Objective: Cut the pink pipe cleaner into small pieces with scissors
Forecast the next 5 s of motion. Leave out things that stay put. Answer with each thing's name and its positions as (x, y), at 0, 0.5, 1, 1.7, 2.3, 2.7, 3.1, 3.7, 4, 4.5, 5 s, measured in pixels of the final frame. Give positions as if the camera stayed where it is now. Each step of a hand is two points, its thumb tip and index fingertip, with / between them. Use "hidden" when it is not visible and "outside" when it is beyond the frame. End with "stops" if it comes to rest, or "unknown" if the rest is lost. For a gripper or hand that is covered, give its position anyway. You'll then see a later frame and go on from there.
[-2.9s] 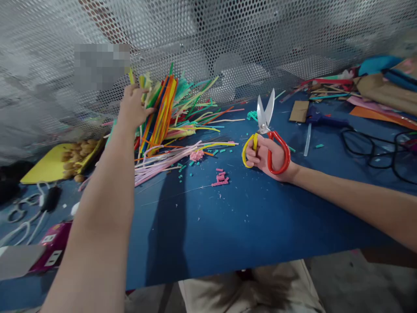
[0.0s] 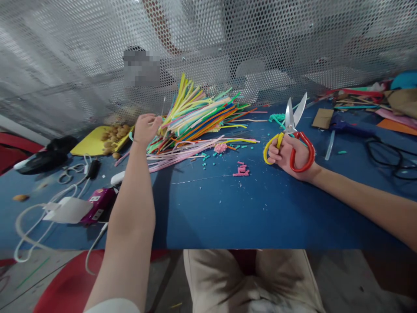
scissors with red and yellow handles: (291, 133) (291, 132) (293, 131) (294, 131) (302, 131) stops
long pink pipe cleaner: hidden hidden (187, 83) (264, 141) (291, 133) stops
right hand: (284, 135)/(280, 147) (284, 135)/(280, 147) (283, 134)/(280, 145) (277, 142)/(276, 145) stops

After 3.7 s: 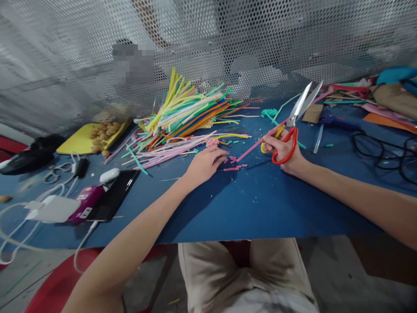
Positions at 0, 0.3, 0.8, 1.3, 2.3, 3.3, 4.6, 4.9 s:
short pink pipe cleaner piece: hidden hidden (224, 161) (225, 160) (237, 165) stops
left hand: (225, 158)/(229, 157) (228, 160)/(231, 161) (224, 156)/(226, 152) (226, 157)/(226, 157) (240, 161)/(243, 162) (242, 164)/(248, 165) (238, 157)/(248, 169) (241, 162)/(248, 169)

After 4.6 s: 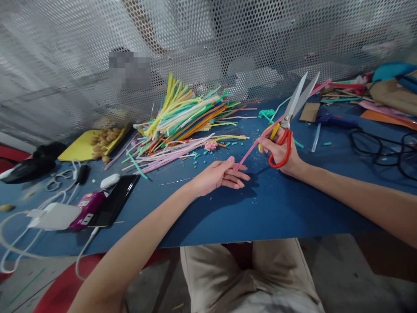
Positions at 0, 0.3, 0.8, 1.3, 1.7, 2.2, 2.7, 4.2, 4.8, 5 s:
scissors with red and yellow handles: (285, 124) (285, 124) (284, 125) (271, 130) (258, 153) (255, 162) stops
long pink pipe cleaner: (278, 123) (277, 123) (277, 122) (211, 86) (237, 91) (261, 98) (230, 122) (231, 116) (228, 112) (243, 106)
left hand: (236, 158)/(247, 170) (239, 163)/(247, 170) (242, 164)/(245, 172) (220, 145)/(222, 152) (225, 149)/(226, 155) (233, 159)/(234, 167) (231, 160)/(239, 163) (234, 163)/(237, 169) stops
right hand: (259, 139)/(264, 141) (259, 139)/(263, 141) (259, 139)/(263, 142) (259, 147)/(266, 145) (255, 170)/(269, 160) (251, 181)/(264, 174) (251, 180)/(268, 172) (253, 182)/(265, 175) (252, 181)/(264, 172) (252, 181)/(263, 171)

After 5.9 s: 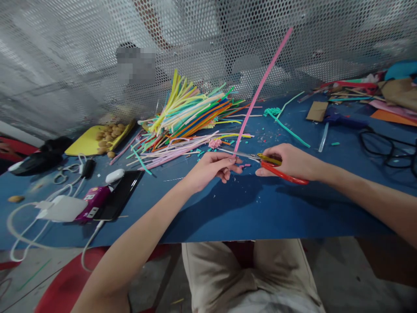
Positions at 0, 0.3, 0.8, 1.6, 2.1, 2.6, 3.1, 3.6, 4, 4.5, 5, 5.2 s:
scissors with red and yellow handles: (259, 159) (260, 159) (259, 158) (258, 164) (256, 164) (257, 159) (271, 135) (267, 140) (268, 138) (267, 139) (293, 123) (295, 120)
long pink pipe cleaner: (258, 90) (256, 95) (253, 73) (266, 93) (256, 112) (246, 134) (245, 138) (243, 142) (247, 116) (246, 123) (266, 113) (276, 109)
left hand: (238, 161)/(241, 163) (238, 160)/(241, 162) (239, 159)/(241, 162) (240, 160)/(243, 166) (239, 160)/(239, 166) (235, 156)/(238, 160) (233, 159)/(232, 159) (236, 159)/(230, 161) (225, 149)/(222, 154) (225, 154)/(224, 157) (238, 153)/(236, 157) (241, 156)/(238, 159)
right hand: (259, 177)/(268, 170) (259, 176)/(269, 170) (260, 176)/(269, 169) (257, 183)/(263, 173) (262, 178)/(263, 174) (262, 174)/(265, 171) (263, 151)/(269, 150) (258, 155)/(266, 155) (259, 154)/(265, 154) (260, 154)/(263, 154) (269, 138)/(278, 143) (265, 145)/(277, 137)

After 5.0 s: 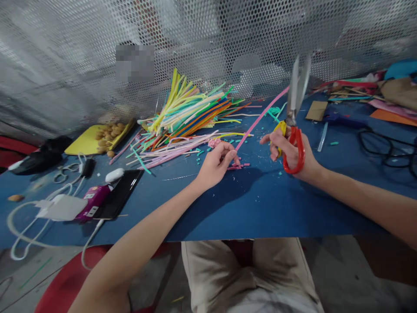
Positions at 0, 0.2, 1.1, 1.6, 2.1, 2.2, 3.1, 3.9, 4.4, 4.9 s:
scissors with red and yellow handles: (291, 123) (294, 120) (291, 125) (275, 127) (269, 124) (267, 125) (269, 130) (269, 135) (264, 135) (261, 142)
long pink pipe cleaner: (265, 112) (275, 108) (285, 123) (284, 99) (278, 90) (276, 95) (277, 109) (283, 104) (257, 99) (192, 65)
left hand: (237, 152)/(235, 156) (240, 155)/(237, 158) (228, 156)/(223, 160) (222, 157)/(221, 158) (222, 148)/(228, 148) (233, 153)/(238, 153) (241, 164)/(243, 168) (244, 167)/(249, 168) (238, 158)/(241, 162) (221, 143)/(224, 144)
right hand: (267, 137)/(277, 142) (263, 144)/(276, 136) (257, 152)/(262, 148) (258, 150)/(268, 144) (248, 148)/(261, 141) (246, 148)/(258, 144) (247, 151)/(261, 148) (248, 153)/(260, 147) (253, 153)/(263, 148) (259, 164)/(271, 151)

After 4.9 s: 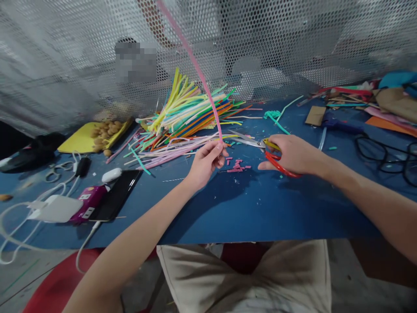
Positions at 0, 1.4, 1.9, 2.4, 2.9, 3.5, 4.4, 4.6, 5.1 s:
scissors with red and yellow handles: (263, 145) (255, 161) (255, 159) (255, 160) (252, 157) (254, 156) (254, 153) stops
long pink pipe cleaner: (197, 67) (259, 116) (280, 136) (275, 145) (293, 101) (258, 145) stops
left hand: (224, 146)/(227, 147) (232, 159)/(236, 165) (226, 155)/(235, 165) (231, 157)/(236, 163) (231, 152)/(234, 156) (228, 155)/(225, 136) (230, 164)/(225, 163) (226, 161)/(225, 162) (225, 145)/(224, 147)
right hand: (260, 167)/(273, 154) (255, 180)/(269, 168) (256, 179)/(267, 167) (256, 179)/(266, 167) (251, 176)/(263, 167) (253, 175)/(265, 163) (251, 172)/(263, 161) stops

